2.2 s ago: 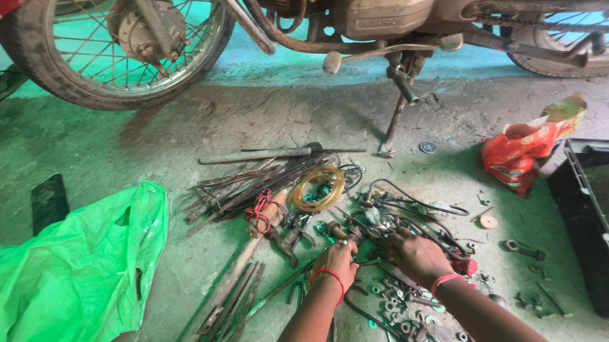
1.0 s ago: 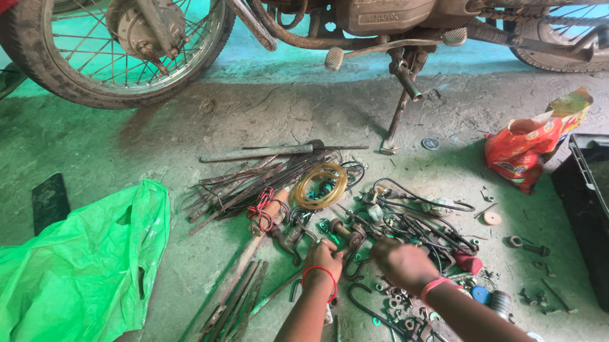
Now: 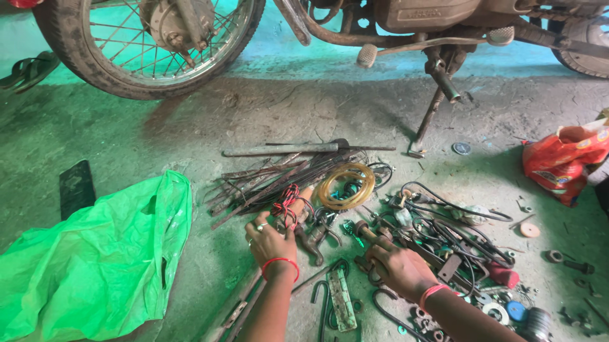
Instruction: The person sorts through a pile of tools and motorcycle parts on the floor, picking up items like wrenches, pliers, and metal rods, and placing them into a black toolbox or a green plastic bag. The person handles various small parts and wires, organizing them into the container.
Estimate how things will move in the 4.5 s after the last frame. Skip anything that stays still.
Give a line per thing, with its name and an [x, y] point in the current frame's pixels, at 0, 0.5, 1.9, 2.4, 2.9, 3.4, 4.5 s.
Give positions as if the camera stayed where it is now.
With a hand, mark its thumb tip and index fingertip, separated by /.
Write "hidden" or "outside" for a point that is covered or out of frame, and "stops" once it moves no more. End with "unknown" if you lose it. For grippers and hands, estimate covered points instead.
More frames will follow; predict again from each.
long greenish metal rod: [304, 283] [304, 283] hidden [356, 252] [511, 199] [532, 197] [589, 202]
left hand: [291, 226]/[265, 213] [277, 264]/[257, 255] [367, 232]/[359, 225] [450, 242]/[441, 231] [409, 195]/[385, 186] [444, 194]/[411, 180] [478, 166]/[447, 161]
right hand: [377, 265]/[369, 255] [364, 260]/[359, 251] [393, 237]/[392, 215] [467, 222]/[469, 222] [547, 196]/[561, 204] [502, 199]/[517, 195] outside

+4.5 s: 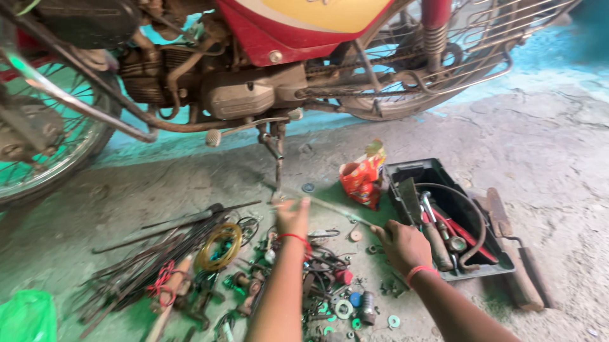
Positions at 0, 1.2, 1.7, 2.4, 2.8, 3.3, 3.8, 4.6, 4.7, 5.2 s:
long greenish metal rod: [343, 213] [432, 196] [431, 195] [427, 194] [427, 193] [425, 187] [276, 231] stops
left hand: [308, 200]/[292, 201] [458, 229]/[446, 228] [454, 225]/[445, 237] [454, 228]/[430, 222] [452, 229]/[428, 222] [397, 225]/[391, 224] [339, 251]/[334, 240] [247, 295]/[240, 284] [237, 299]/[230, 289] [192, 335]/[183, 325]
right hand: [373, 229]/[387, 238] [448, 243]/[455, 245] [454, 248]/[453, 230] [449, 250]/[445, 233] [432, 245]/[435, 234] [418, 233]/[411, 225] [357, 243]/[350, 238] [265, 280]/[259, 281] [262, 285]/[256, 285] [230, 296]/[225, 296]

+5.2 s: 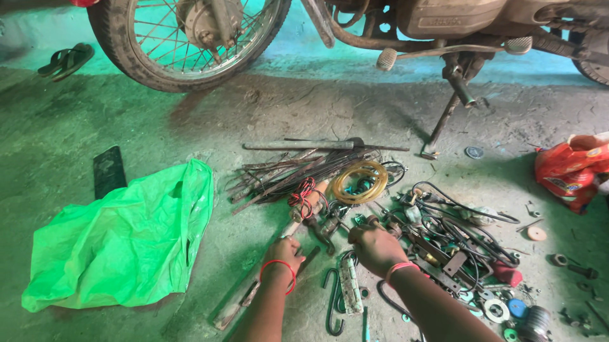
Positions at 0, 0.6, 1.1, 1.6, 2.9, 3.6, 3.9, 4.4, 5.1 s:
thick rusty metal file: [268, 296] [254, 305] [255, 305] [289, 259] [414, 211] [376, 200] [373, 180] [398, 198] [442, 226]
thin metal file: [258, 293] [243, 302] [245, 301] hidden [422, 222] [421, 219] [430, 229] [475, 208] [476, 226]
left hand: [302, 259]/[297, 247] [290, 265]/[282, 254] [296, 260]/[287, 254] [307, 242]/[305, 243] [424, 197]/[426, 205] [325, 153]/[343, 160] [370, 174]/[382, 189] [398, 203]/[400, 221] [431, 239]/[421, 242]
right hand: [358, 243]/[351, 240] [352, 249]/[348, 246] [360, 247]/[358, 246] [381, 246]/[376, 241] [402, 240]/[396, 233] [410, 222]/[405, 237] [415, 214]/[406, 226] [475, 189]/[462, 204] [526, 182]/[507, 183]

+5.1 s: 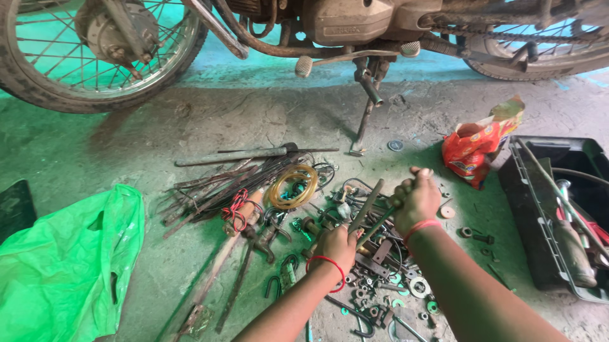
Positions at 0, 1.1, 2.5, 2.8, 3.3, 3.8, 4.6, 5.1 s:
thick rusty metal file: [360, 219] [394, 202] [559, 225] [559, 223] [594, 213] [604, 215] [587, 191] [587, 191]
thin metal file: [388, 215] [409, 187] [580, 232] [586, 216] [590, 238] hidden hidden hidden
left hand: [357, 232]/[351, 236] [382, 228]/[381, 224] [555, 224]/[561, 228] [553, 226]/[560, 229] [580, 192]/[573, 206] [585, 204]/[539, 212] [474, 207]/[463, 206] [386, 214]/[376, 213]
right hand: [427, 170]/[414, 173] [397, 198]/[391, 195] [601, 242]/[587, 227] [604, 232]/[596, 225] [592, 241]/[591, 213] [608, 246]/[592, 232] [550, 212]/[537, 199] [442, 216]/[431, 208]

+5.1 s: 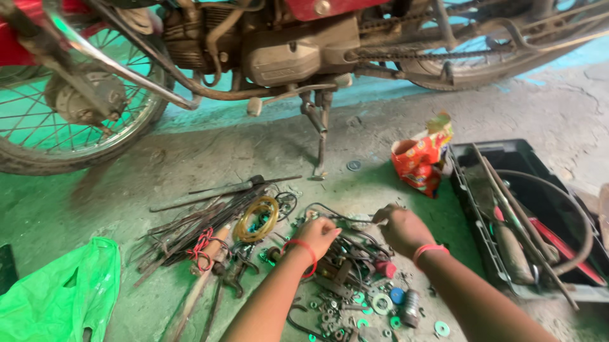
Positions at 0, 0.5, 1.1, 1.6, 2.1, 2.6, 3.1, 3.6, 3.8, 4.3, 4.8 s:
large black S-hook: [304, 326] [304, 326] [304, 326] [304, 326] [304, 326] [306, 325] [291, 266] [266, 239] [258, 239] [244, 254] [277, 241]
black S-hook: hidden hidden [266, 294] [268, 291] [263, 253] [259, 248] [251, 246] [262, 235] [256, 234] [247, 250] [278, 236]
left hand: [338, 231]/[331, 231] [268, 252]/[265, 253] [276, 282]/[270, 280] [275, 276]/[270, 284] [267, 241]/[279, 250] [244, 228]/[257, 245] [237, 227]/[250, 242] [269, 221]/[272, 234] [251, 220]/[259, 228] [225, 233]/[224, 248] [253, 257]/[252, 258]
right hand: [383, 227]/[374, 221] [323, 243]/[316, 243] [292, 300]/[290, 280] [282, 293]/[278, 281] [268, 267]/[264, 253] [299, 302]/[297, 291] [296, 249]/[293, 238] [274, 247]/[269, 234] [279, 243]/[284, 226] [256, 269]/[257, 253] [281, 250]/[283, 253]

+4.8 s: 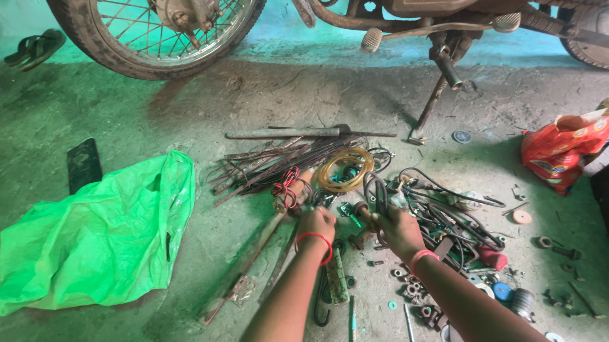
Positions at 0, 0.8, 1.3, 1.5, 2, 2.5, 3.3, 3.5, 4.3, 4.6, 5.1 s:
large black S-hook: [378, 204] [400, 205] [387, 203] [387, 201] [375, 208] [376, 207] [379, 209] [377, 209] [358, 205] [328, 207] [306, 204]
black S-hook: [320, 306] [320, 306] [320, 306] [320, 306] [320, 306] [320, 306] [338, 257] [342, 237] [354, 202] [317, 206] [281, 202]
black S-hook: [372, 199] [393, 200] [380, 199] [379, 197] [367, 205] [369, 205] [372, 207] [370, 206] [355, 206] [327, 207] [309, 205]
flat worn greenish-white bar: [337, 277] [337, 277] [356, 270] [354, 265] [354, 265] [354, 265] [354, 265] [354, 265] [354, 265] [354, 265] hidden
left hand: [333, 214]/[330, 215] [329, 243]/[329, 241] [344, 192]/[343, 196] [358, 185]/[355, 192] [350, 205]/[344, 213] [308, 255]/[306, 250] [333, 234]/[328, 238] [342, 217]/[335, 225] [346, 186]/[347, 195] [271, 182]/[271, 193] [195, 242]/[180, 242]
right hand: [374, 216]/[373, 218] [395, 222]/[400, 220] [381, 214]/[390, 202] [384, 215]/[385, 214] [371, 224]/[378, 214] [373, 224]/[377, 215] [377, 224]/[383, 215] [376, 223]/[378, 216] [355, 216]/[368, 204] [329, 220]/[330, 226] [312, 220]/[309, 215]

